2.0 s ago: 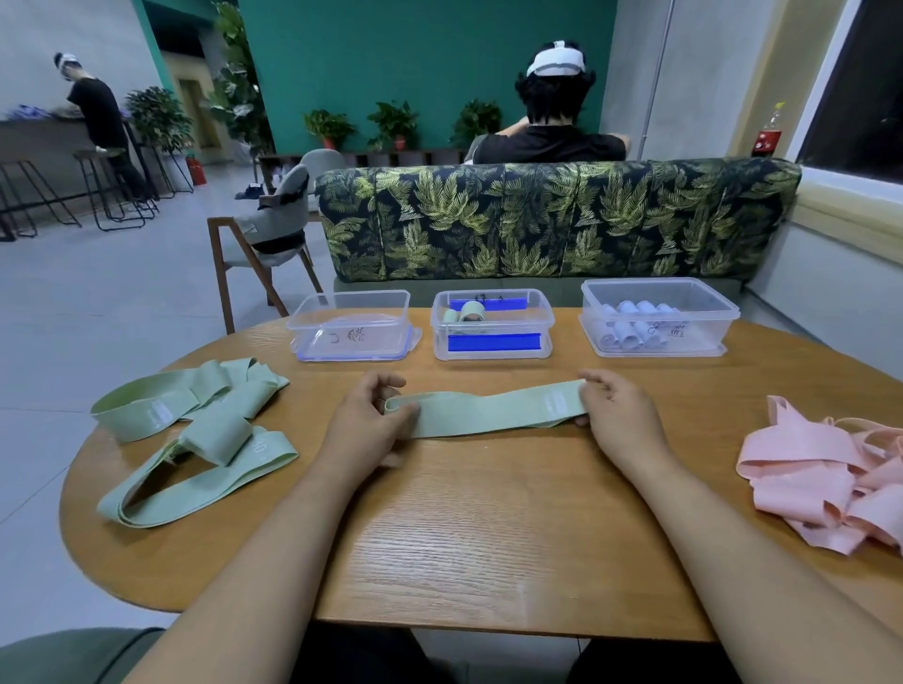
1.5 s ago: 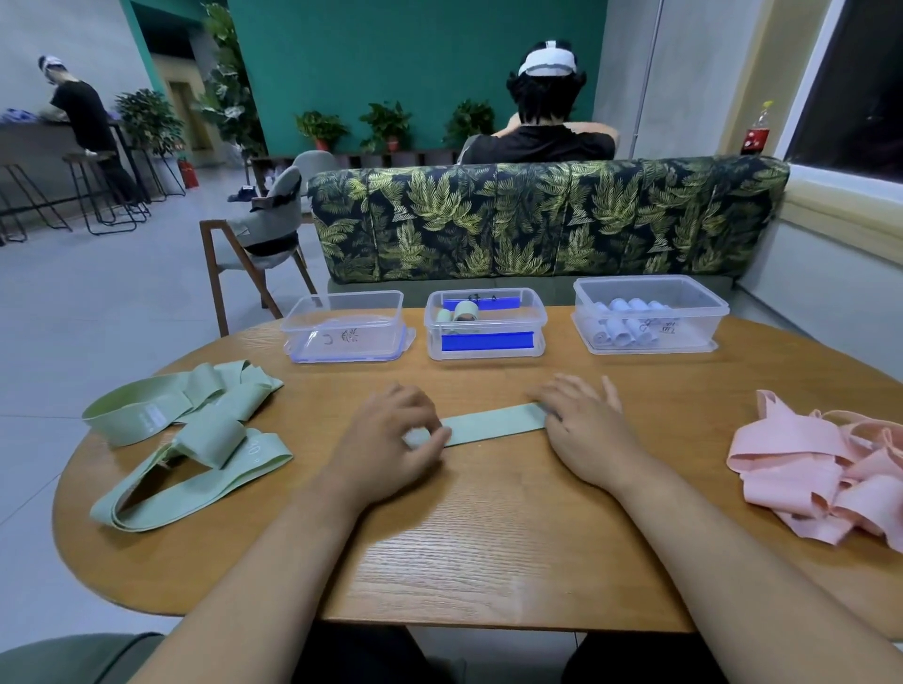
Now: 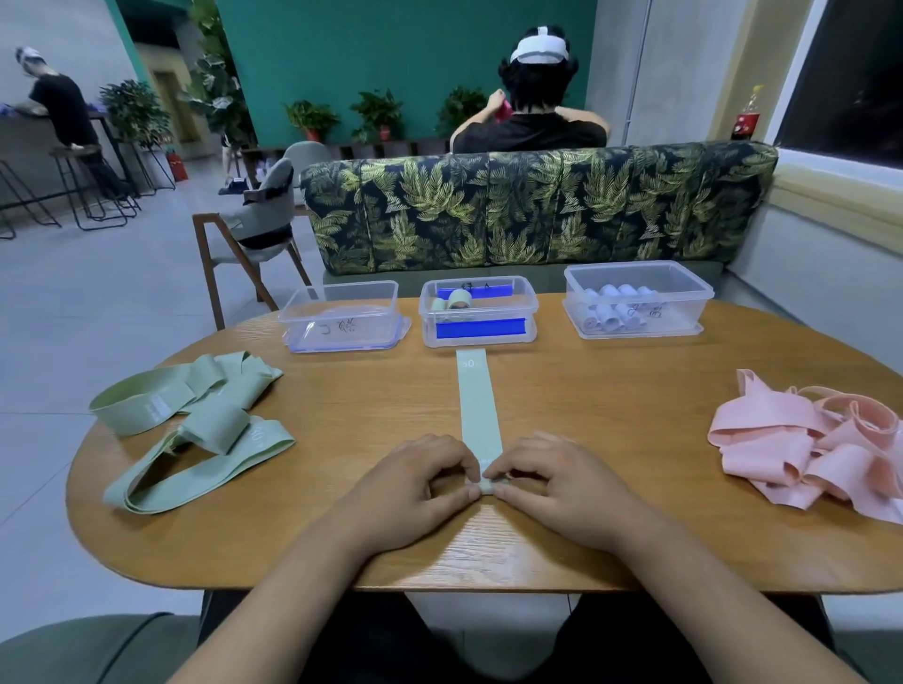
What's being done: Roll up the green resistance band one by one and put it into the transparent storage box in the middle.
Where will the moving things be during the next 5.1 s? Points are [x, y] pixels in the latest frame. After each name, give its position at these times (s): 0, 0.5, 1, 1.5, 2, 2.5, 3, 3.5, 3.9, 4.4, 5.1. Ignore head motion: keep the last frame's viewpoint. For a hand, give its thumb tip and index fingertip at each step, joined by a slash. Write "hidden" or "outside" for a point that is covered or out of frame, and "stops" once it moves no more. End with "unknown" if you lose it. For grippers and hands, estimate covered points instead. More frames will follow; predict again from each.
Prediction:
green resistance band: [478, 420] [479, 423] [479, 420] [479, 420] [478, 417] [478, 413] [478, 406] [475, 403] [476, 399] [475, 394] [475, 388]
left hand: [480, 491]/[477, 480] [480, 496]/[479, 487] [481, 492]/[478, 481] [481, 491]/[482, 483] [480, 479]/[485, 474] [469, 476]/[481, 465] [469, 483]/[479, 454] [468, 474]/[474, 442] [469, 449]/[476, 422] [460, 447]/[475, 428] [465, 434]/[475, 406]
right hand: [493, 486]/[489, 476] [498, 494]/[498, 490] [498, 484]/[495, 484] [500, 490]/[497, 487] [507, 485]/[492, 482] [512, 470]/[490, 464] [523, 458]/[492, 453] [522, 452]/[494, 448] [499, 446]/[489, 430] [506, 438]/[491, 421] [517, 417]/[499, 393]

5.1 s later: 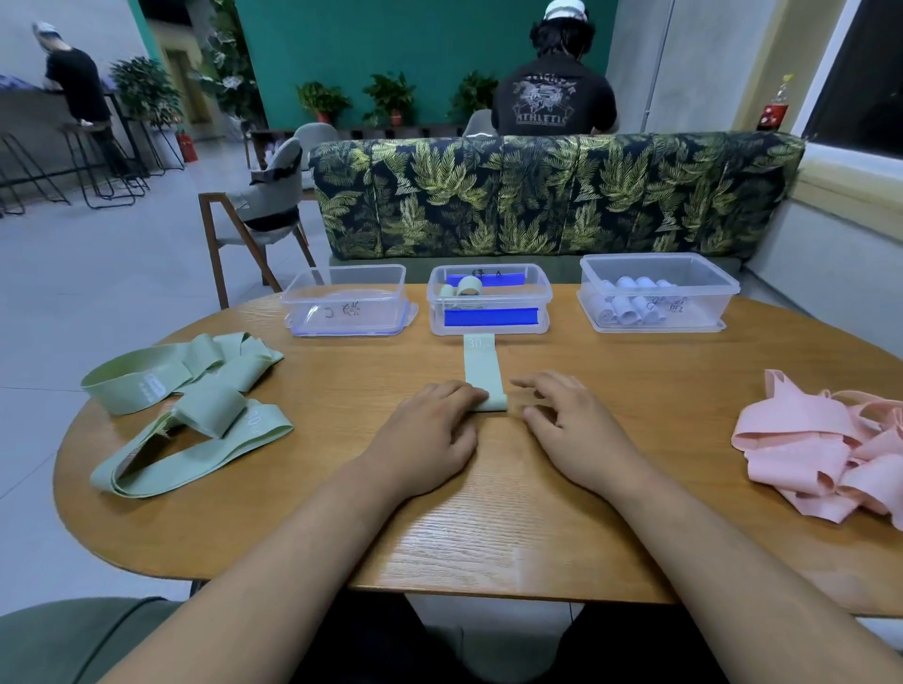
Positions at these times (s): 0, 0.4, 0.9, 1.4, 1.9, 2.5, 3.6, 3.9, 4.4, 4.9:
green resistance band: [484, 377] [485, 373] [498, 410] [496, 407] [497, 400] [497, 393] [504, 395] [509, 391] [512, 382] [515, 373]
left hand: [472, 425]/[483, 396] [480, 399]/[484, 386] [490, 446]/[497, 428] [487, 441]/[489, 424] [477, 435]/[488, 414] [484, 418]/[486, 393] [491, 400]/[495, 390] [491, 405]/[500, 387] [496, 397]/[508, 369] [509, 377]/[514, 357]
right hand: [527, 409]/[510, 383] [533, 412]/[514, 396] [516, 452]/[510, 438] [514, 434]/[506, 426] [525, 435]/[508, 422] [533, 420]/[516, 407] [521, 411]/[519, 401] [518, 402]/[518, 390] [555, 398]/[540, 376] [538, 394]/[530, 367]

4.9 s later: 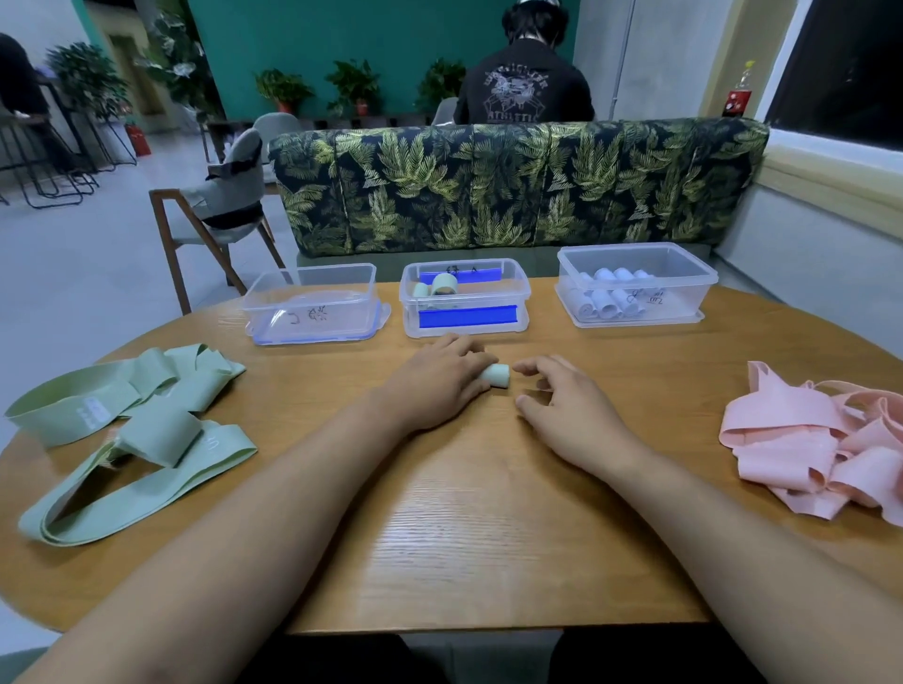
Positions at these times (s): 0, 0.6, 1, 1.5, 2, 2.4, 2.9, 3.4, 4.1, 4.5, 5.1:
green resistance band: [495, 375] [482, 273] [502, 263] [488, 270] [481, 269] [477, 261] [480, 268] [448, 222] [437, 251] [432, 251] [421, 245]
left hand: [489, 380]/[493, 358] [491, 317]/[480, 295] [507, 326]/[511, 297] [501, 338]/[499, 322] [505, 342]/[503, 323] [501, 331]/[496, 308] [505, 345]/[505, 311] [491, 291]/[478, 291] [424, 291]/[423, 298] stops
right hand: [521, 398]/[512, 369] [505, 317]/[507, 305] [527, 313]/[506, 319] [518, 330]/[510, 318] [517, 324]/[507, 325] [510, 340]/[503, 317] [522, 323]/[510, 318] [485, 314]/[484, 293] [465, 291]/[474, 286] [475, 277]/[468, 287] [443, 291]/[430, 272]

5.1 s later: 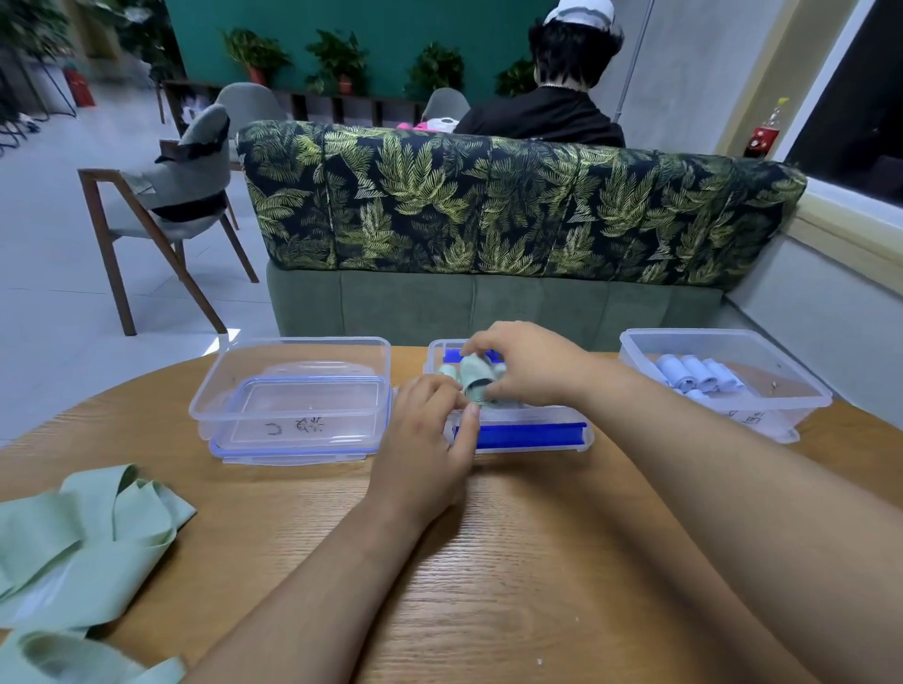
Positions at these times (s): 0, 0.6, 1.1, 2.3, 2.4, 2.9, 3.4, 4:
green resistance band: [499, 372] [499, 372] [499, 372] [488, 378] [491, 377] [555, 498] outside outside
loosely coiled green resistance band: [476, 377] [476, 339] [525, 472] [501, 486] stops
left hand: [470, 408]/[465, 413] [464, 399]/[458, 381] [438, 385]/[455, 398] [456, 399]/[466, 381] [469, 392]/[470, 368] [490, 493]/[507, 470] [487, 663]/[497, 659] outside
right hand: [484, 391]/[465, 358] [500, 317]/[486, 311] [555, 433]/[526, 430] [505, 379]/[495, 369] [514, 370]/[502, 361] [594, 486]/[584, 472] outside outside

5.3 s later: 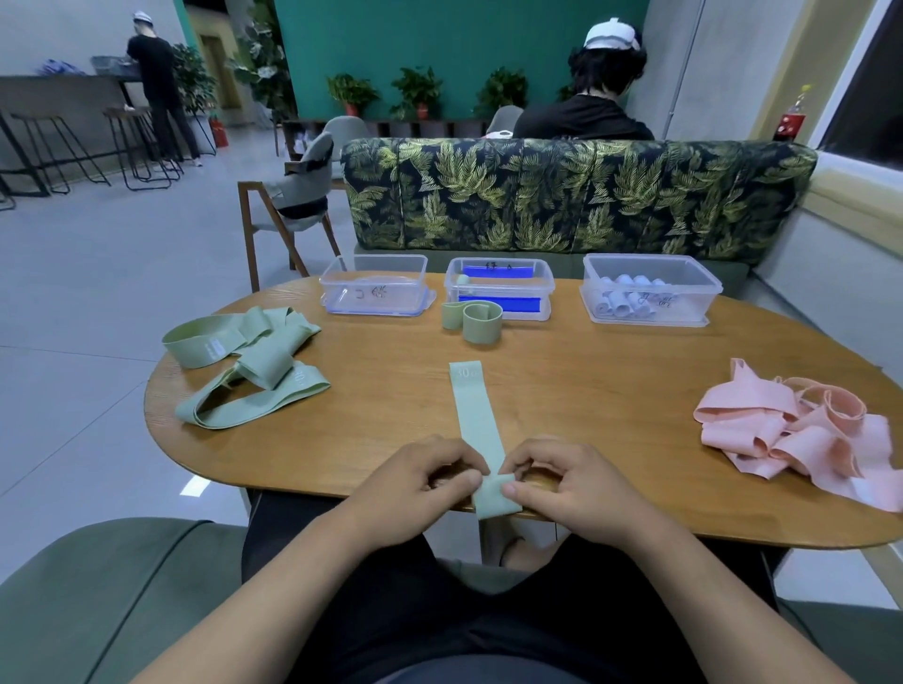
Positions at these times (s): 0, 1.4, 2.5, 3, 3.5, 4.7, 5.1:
green resistance band: [480, 440] [460, 378] [456, 398] stops
left hand: [477, 478]/[487, 478] [438, 330]/[427, 320] [429, 368]/[428, 360] [458, 477]/[464, 470] [467, 477]/[468, 462] [460, 455]/[451, 413] [467, 470]/[465, 457]
right hand: [508, 488]/[506, 478] [501, 429]/[488, 415] [491, 458]/[480, 444] [489, 475]/[485, 471] [487, 473]/[484, 464] [487, 448]/[479, 448] [490, 467]/[482, 458]

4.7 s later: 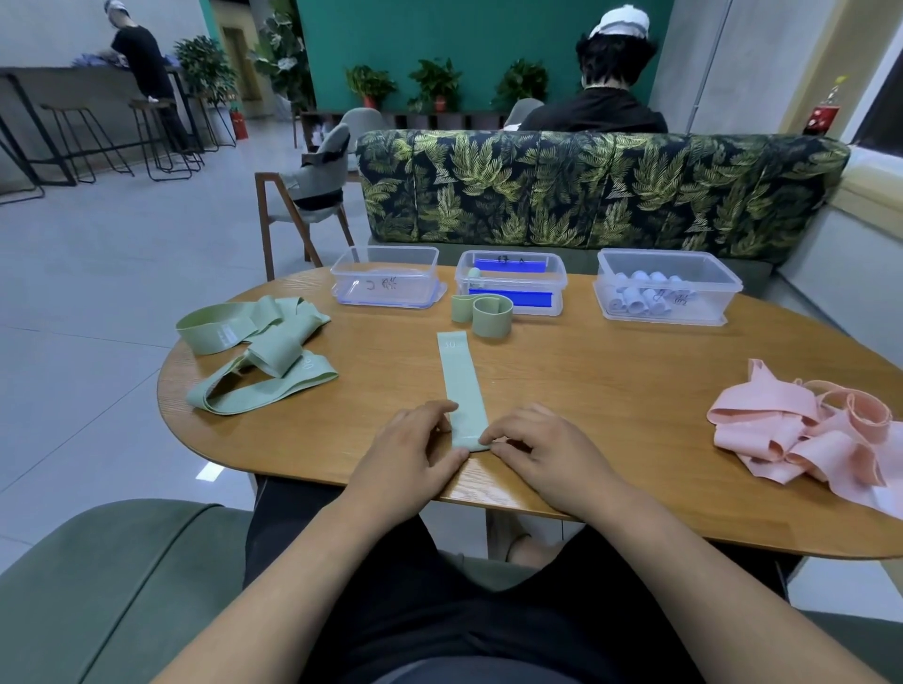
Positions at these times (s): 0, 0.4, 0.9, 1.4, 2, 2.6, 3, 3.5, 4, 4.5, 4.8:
green resistance band: [463, 392] [462, 397] [464, 401] [464, 403] [463, 399] [462, 391] [461, 384] [459, 375] [458, 368] [456, 359] [455, 353]
left hand: [464, 449]/[457, 406] [471, 464]/[469, 451] [469, 469]/[470, 460] [475, 473]/[472, 464] [470, 463]/[475, 457] [464, 457]/[468, 434] [463, 446]/[463, 411] [461, 434]/[464, 395] [456, 421]/[458, 392] [449, 404]/[457, 377] [447, 391]/[454, 360]
right hand: [492, 442]/[484, 442] [495, 462]/[487, 453] [495, 470]/[488, 459] [492, 472]/[487, 464] [489, 452]/[482, 451] [494, 443]/[477, 434] [506, 435]/[479, 428] [500, 416]/[477, 402] [502, 403]/[472, 384] [499, 385]/[469, 369] [492, 377]/[470, 360]

